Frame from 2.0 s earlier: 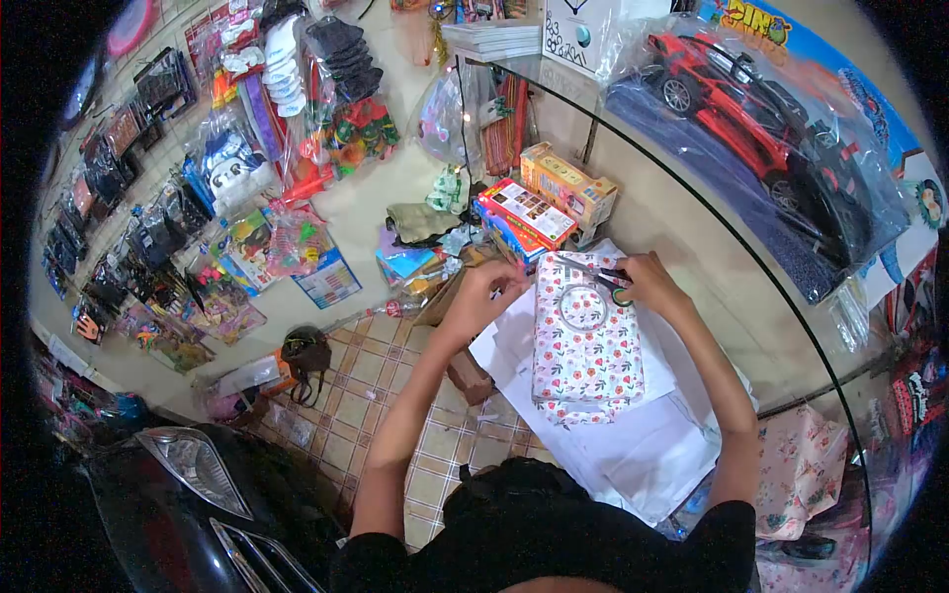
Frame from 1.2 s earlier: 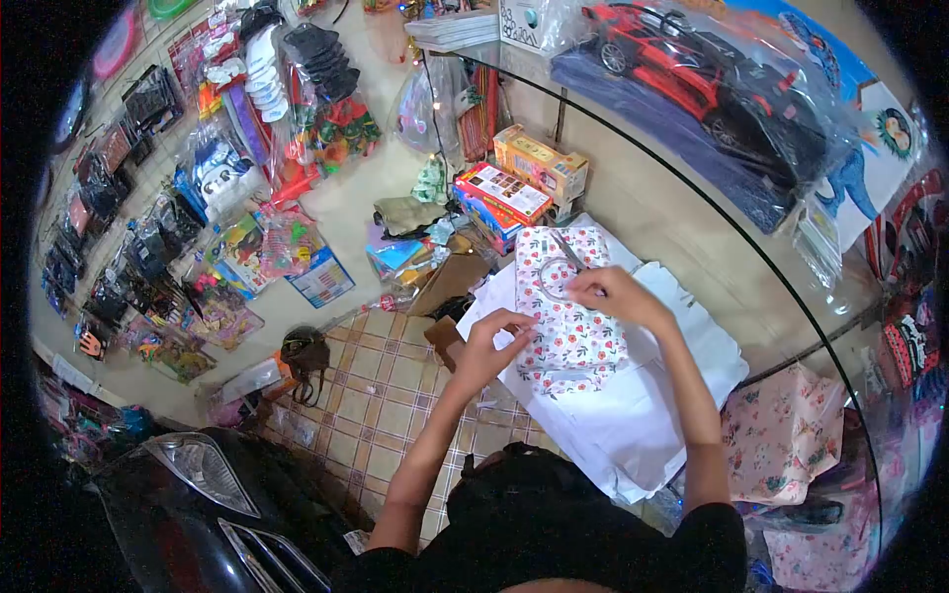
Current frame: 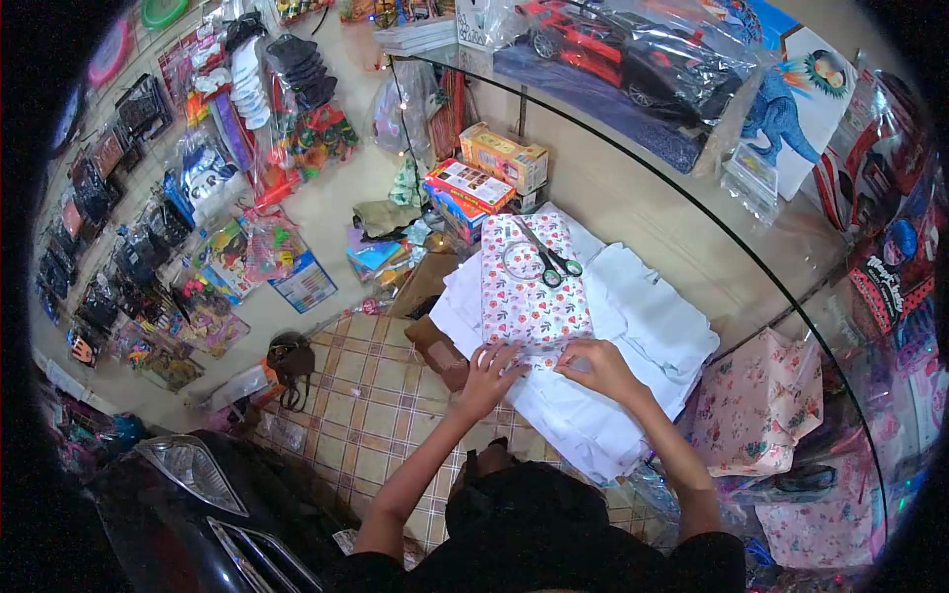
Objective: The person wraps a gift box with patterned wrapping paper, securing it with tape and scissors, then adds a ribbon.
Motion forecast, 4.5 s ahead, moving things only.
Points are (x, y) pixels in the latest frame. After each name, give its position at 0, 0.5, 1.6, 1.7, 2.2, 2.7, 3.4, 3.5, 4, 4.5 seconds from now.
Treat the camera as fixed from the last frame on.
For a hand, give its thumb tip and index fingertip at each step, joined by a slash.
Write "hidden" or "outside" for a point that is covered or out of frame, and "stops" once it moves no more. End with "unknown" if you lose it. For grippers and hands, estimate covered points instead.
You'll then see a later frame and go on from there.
left hand: (511, 378)/(525, 367) (497, 374)/(517, 364) (521, 354)/(522, 307) (520, 354)/(523, 308) (523, 350)/(526, 308) (524, 348)/(525, 307) (532, 353)/(526, 308) (532, 352)/(525, 307) (533, 348)/(529, 315) (527, 353)/(526, 343)
right hand: (561, 373)/(563, 368) (559, 374)/(555, 363) (550, 355)/(544, 333) (552, 361)/(546, 337) (537, 360)/(545, 353) (542, 348)/(542, 344) stops

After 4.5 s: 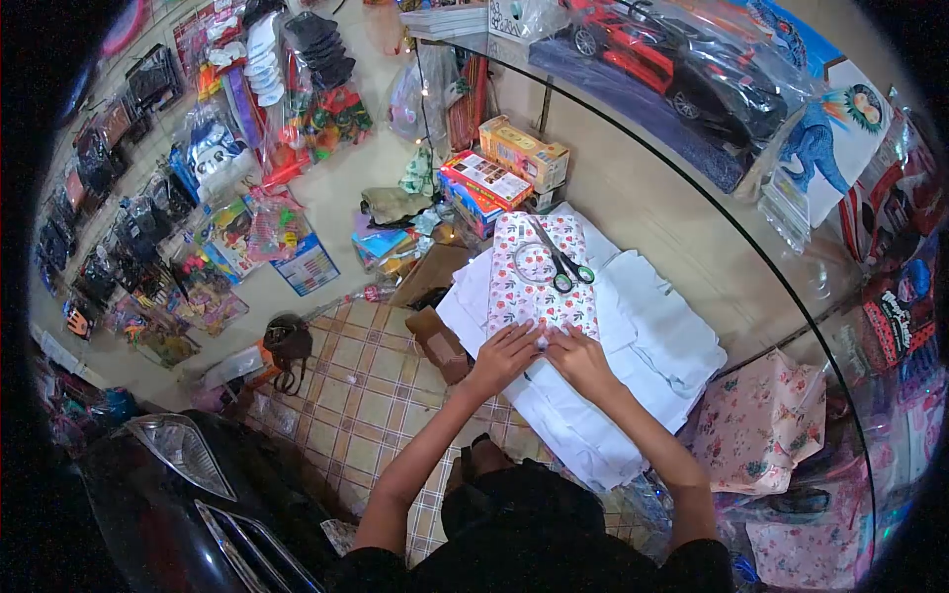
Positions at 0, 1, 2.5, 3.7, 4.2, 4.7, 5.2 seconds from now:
green-handled scissors: (559, 259) (559, 259) (559, 259) (553, 251) (631, 266) (632, 287) (632, 287)
roll of clear tape: (534, 262) (534, 262) (534, 262) (536, 263) (617, 267) hidden hidden
left hand: (535, 357)/(536, 346) (533, 351)/(539, 336) (540, 352)/(540, 325) (509, 327)/(512, 315) (500, 304)/(480, 301) (505, 321)/(468, 279) (498, 338)/(453, 273)
right hand: (549, 358)/(552, 349) (550, 353)/(552, 346) (546, 340)/(543, 315) (544, 293)/(545, 278) (610, 288)/(615, 284) (575, 283)/(609, 248) (558, 328)/(605, 255)

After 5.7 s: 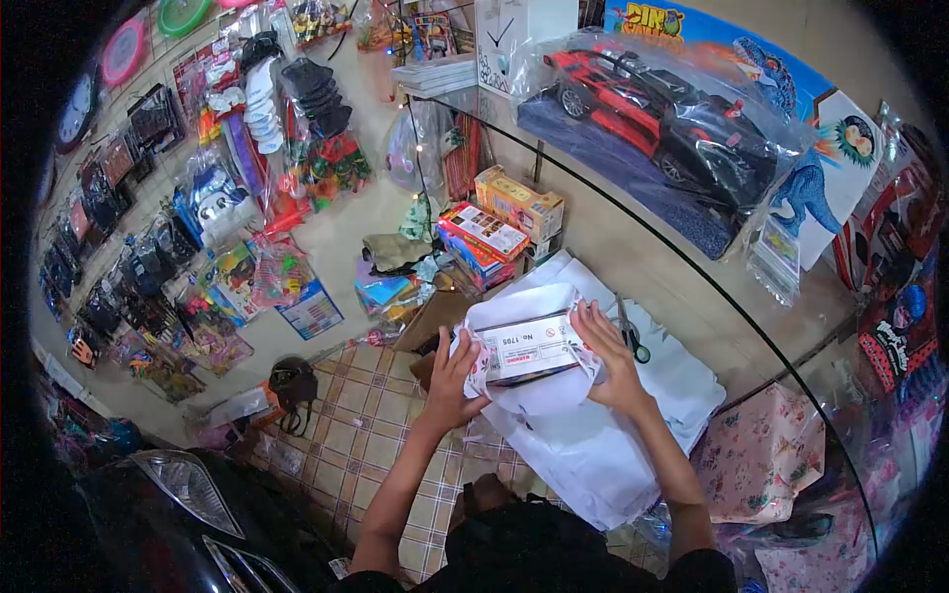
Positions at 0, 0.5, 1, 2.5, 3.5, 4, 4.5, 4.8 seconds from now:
box in floral wrapping paper: (529, 348) (535, 336) (536, 333) (536, 328) (536, 341) stops
left hand: (495, 390)/(474, 342) (497, 390)/(482, 338) (492, 394)/(498, 341) (497, 381)/(499, 372) (502, 395)/(494, 376) (469, 338)/(467, 328) stops
right hand: (565, 383)/(577, 313) (517, 414)/(490, 365) (498, 403)/(490, 369) (514, 375)/(513, 371) (487, 325)/(476, 303) (494, 327)/(490, 308) (492, 324)/(487, 308) (482, 325)/(480, 312)

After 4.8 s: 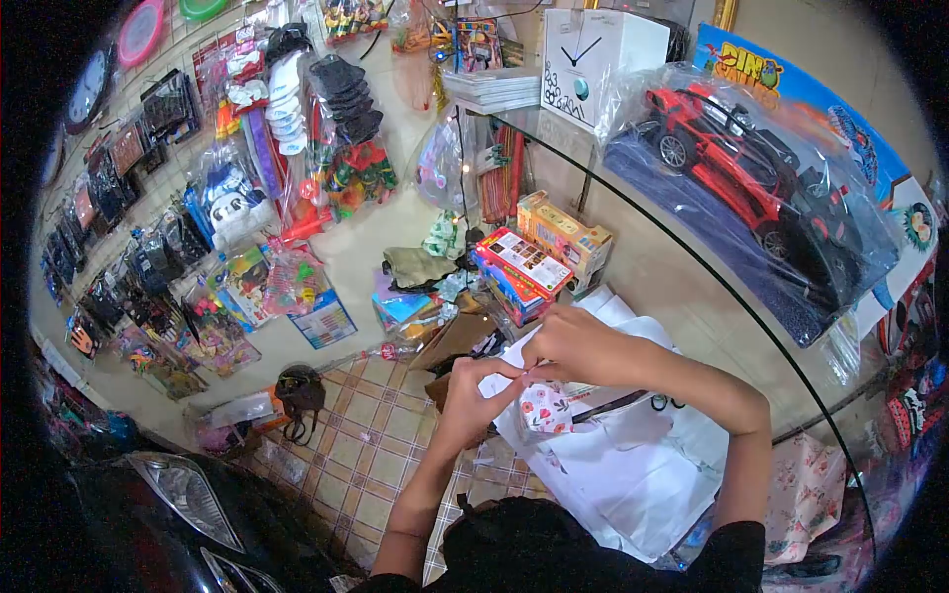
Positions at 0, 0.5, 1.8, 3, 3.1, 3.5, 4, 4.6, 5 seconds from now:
box in floral wrapping paper: (583, 393) (585, 392) (591, 357) (590, 351) (593, 350) (590, 350) stops
left hand: (524, 385)/(519, 379) (530, 383)/(525, 382) (523, 327)/(526, 325) (536, 369)/(533, 352) (540, 371)/(538, 354) (536, 370)/(533, 350) (534, 377)/(523, 353) (534, 379)/(529, 363) (533, 379)/(531, 363)
right hand: (537, 379)/(536, 364) (544, 378)/(564, 360) (623, 392)/(651, 306) (567, 388)/(576, 373) (571, 385)/(578, 371) (570, 387)/(567, 361) (567, 388)/(559, 370) (567, 386)/(584, 376) (561, 387)/(578, 382)

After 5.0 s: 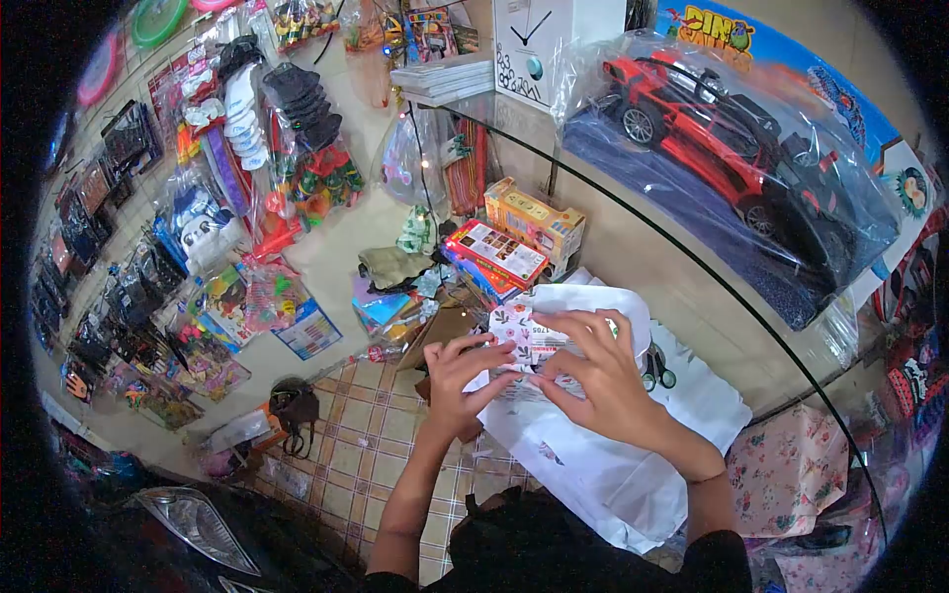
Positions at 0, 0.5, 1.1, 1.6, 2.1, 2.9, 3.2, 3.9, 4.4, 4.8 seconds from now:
left hand: (513, 377)/(509, 361) (510, 377)/(507, 367) (498, 379)/(503, 364) (510, 378)/(507, 370) (503, 372)/(505, 365) (473, 369)/(501, 360) (477, 374)/(502, 364) (542, 355)/(540, 355) (608, 406)/(623, 349) (603, 385)/(617, 337)
right hand: (540, 386)/(559, 379) (519, 393)/(511, 371) (508, 378)/(519, 371) (521, 367)/(522, 364) (562, 342)/(546, 329) (605, 401)/(634, 331) (593, 399)/(613, 339) (594, 393)/(596, 364) (597, 400)/(599, 378) (600, 395)/(599, 372)

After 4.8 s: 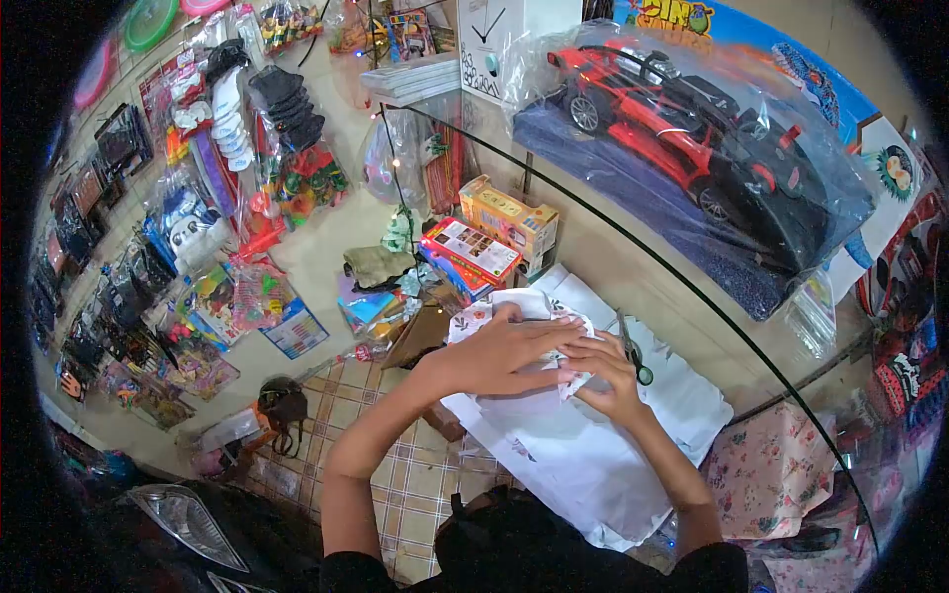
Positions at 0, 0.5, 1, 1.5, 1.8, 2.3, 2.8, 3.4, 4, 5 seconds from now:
left hand: (563, 380)/(580, 331) (556, 363)/(575, 329) (555, 363)/(572, 327) (564, 413)/(572, 376) (543, 398)/(557, 363) (486, 398)/(454, 365) (508, 388)/(491, 373) (500, 382)/(488, 346) (486, 382)/(480, 369) (563, 365)/(566, 351)
right hand: (566, 390)/(564, 366) (569, 401)/(564, 375) (575, 393)/(566, 375) (576, 393)/(576, 377) (575, 385)/(576, 371) (574, 370)/(580, 359) (573, 368)/(581, 358) (544, 370)/(574, 353) (549, 356)/(577, 352) (556, 362)/(576, 358)

